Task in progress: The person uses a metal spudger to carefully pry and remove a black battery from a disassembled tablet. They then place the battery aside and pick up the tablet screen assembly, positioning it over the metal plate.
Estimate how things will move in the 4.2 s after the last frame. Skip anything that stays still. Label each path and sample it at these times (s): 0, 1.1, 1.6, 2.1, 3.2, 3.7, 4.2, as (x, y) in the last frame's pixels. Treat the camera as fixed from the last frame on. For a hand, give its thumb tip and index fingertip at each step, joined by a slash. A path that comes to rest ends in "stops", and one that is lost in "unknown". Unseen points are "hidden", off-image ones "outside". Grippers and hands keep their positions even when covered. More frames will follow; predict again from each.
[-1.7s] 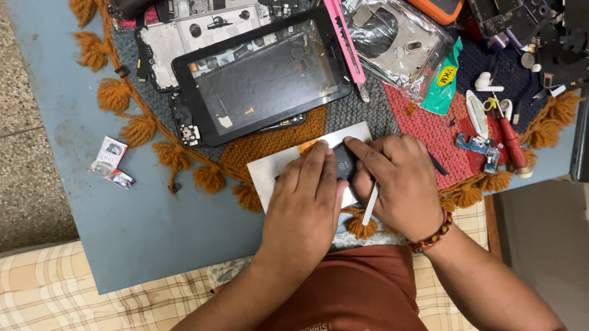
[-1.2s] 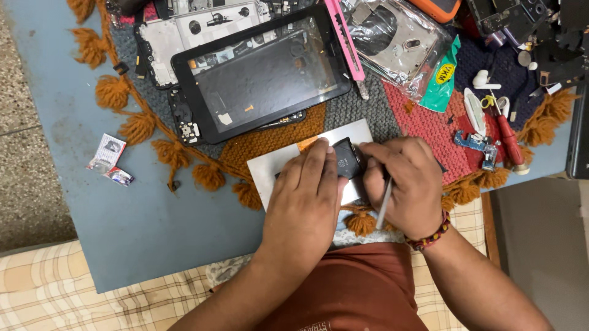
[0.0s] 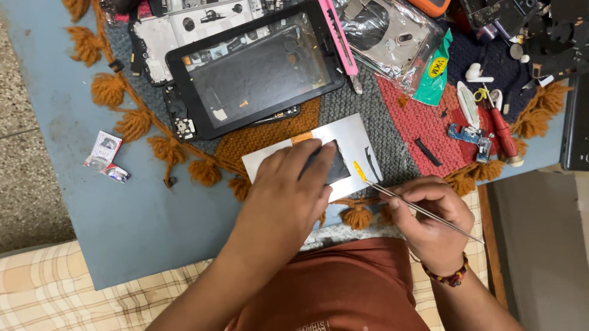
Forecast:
metal tweezers: (423, 211) (414, 220) (418, 223) (416, 223) (412, 222) (413, 224) (400, 217)
left hand: (330, 194)/(329, 148) (326, 198)/(319, 165) stops
right hand: (396, 202)/(409, 197) (387, 206)/(399, 205) (390, 210)/(401, 209) (386, 209)/(399, 208) (386, 207)/(399, 208) (385, 209)/(401, 209) (374, 199)/(387, 196)

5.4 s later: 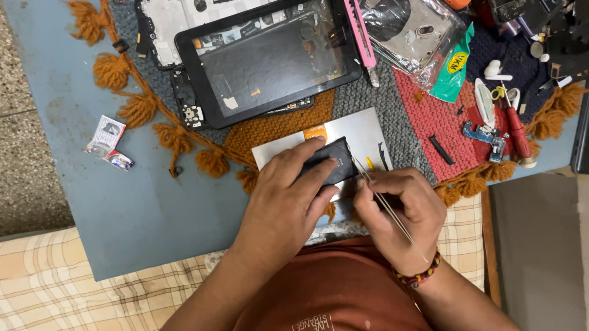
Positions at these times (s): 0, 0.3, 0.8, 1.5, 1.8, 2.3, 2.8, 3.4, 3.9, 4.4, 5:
metal tweezers: (389, 209) (392, 209) (388, 206) (391, 208) (388, 207) (395, 201) (391, 195) (439, 223) (436, 229) stops
right hand: (362, 185)/(376, 187) (360, 185)/(377, 186) (360, 183)/(373, 183) (365, 185)/(380, 187) (363, 186)/(378, 187) (380, 186)/(372, 170) (378, 183)/(367, 166) (413, 201)/(426, 196) (407, 206)/(420, 204) stops

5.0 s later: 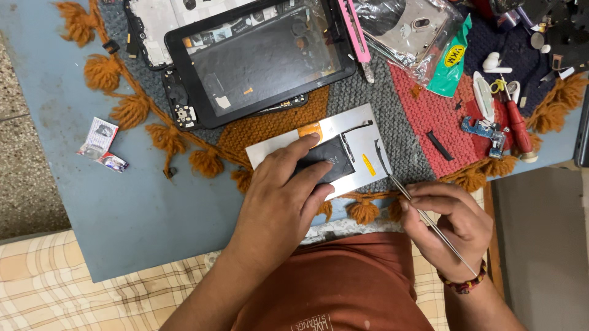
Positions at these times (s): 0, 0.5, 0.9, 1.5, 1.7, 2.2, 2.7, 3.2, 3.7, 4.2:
left hand: (332, 193)/(326, 165) (331, 193)/(325, 165) (332, 192)/(327, 164) (330, 192)/(325, 165) (330, 192)/(325, 166) (329, 192)/(324, 165) (329, 192)/(325, 167) (359, 273)/(359, 256) (358, 308)/(358, 289) (348, 312)/(349, 292)

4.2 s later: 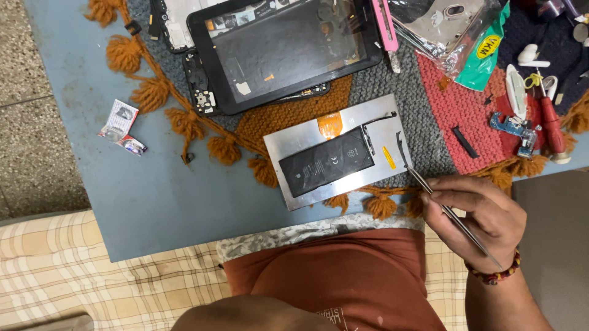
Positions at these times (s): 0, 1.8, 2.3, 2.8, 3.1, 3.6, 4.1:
metal tweezers: (453, 217) (445, 192) (433, 193) (444, 186) (460, 183) (426, 193) (406, 179)
thin curved black adhesive strip: (401, 150) (401, 150) (401, 150) (395, 150) (389, 149) (378, 149) (367, 149)
left hand: (360, 306)/(362, 285) (316, 201)/(318, 186) (315, 201)/(317, 186) (315, 201)/(317, 186) (316, 200)/(318, 185) (320, 200)/(319, 185) (320, 202)/(321, 186)
right hand: (425, 199)/(438, 195) (413, 166)/(414, 157) (408, 176)/(404, 163) (414, 161)/(417, 155) (431, 148)/(439, 146) (404, 157)/(408, 154) (382, 164)/(383, 154)

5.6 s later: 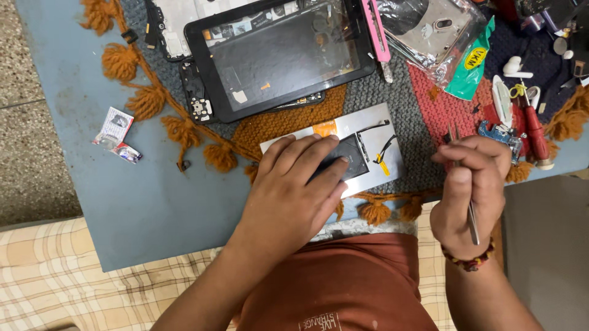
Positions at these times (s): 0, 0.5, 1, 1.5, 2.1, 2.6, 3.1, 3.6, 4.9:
metal tweezers: (464, 186) (441, 193) (439, 196) (437, 198) (428, 206) (420, 204) (421, 204) (429, 189) (440, 139)
thin curved black adhesive strip: (386, 147) (386, 147) (386, 147) (386, 147) (385, 149) (366, 152) stops
left hand: (343, 190)/(341, 164) (341, 189)/(339, 165) (340, 189)/(338, 164) (341, 187)/(337, 164) (341, 188)/(336, 164) (342, 186)/(354, 152) (347, 184)/(367, 150) (347, 180)/(356, 148) (362, 138)/(357, 131)
right hand: (455, 165)/(446, 155) (425, 172)/(425, 167) (419, 184)/(436, 186) (418, 185)/(434, 188) (407, 193)/(424, 199) (395, 191)/(412, 196) (391, 193)/(408, 195) (397, 182)/(415, 182) (411, 150)/(429, 139)

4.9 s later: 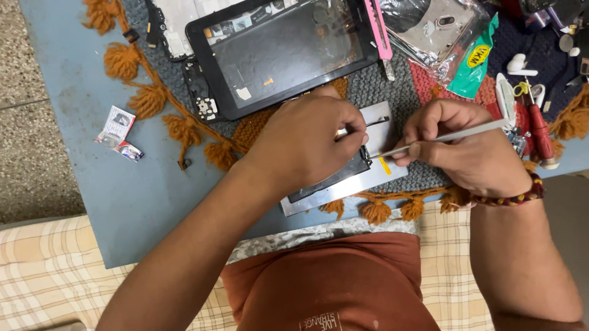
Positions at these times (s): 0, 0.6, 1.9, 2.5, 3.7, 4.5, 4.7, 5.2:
metal tweezers: (441, 139) (442, 135) (440, 141) (442, 150) (385, 183) (380, 190) (380, 197) (378, 192)
left hand: (361, 138)/(356, 132) (356, 140)/(351, 135) (357, 136)/(352, 133) (360, 135)/(352, 135) (357, 137)/(352, 135) (357, 137)/(352, 130) (358, 138)/(355, 132) (353, 169)/(356, 133)
right hand: (412, 150)/(430, 139) (412, 147)/(430, 139) (410, 149)/(428, 140) (415, 153)/(434, 150) (366, 188)/(375, 157) (371, 196)/(373, 170) (370, 200)/(371, 172) (371, 195)/(371, 170)

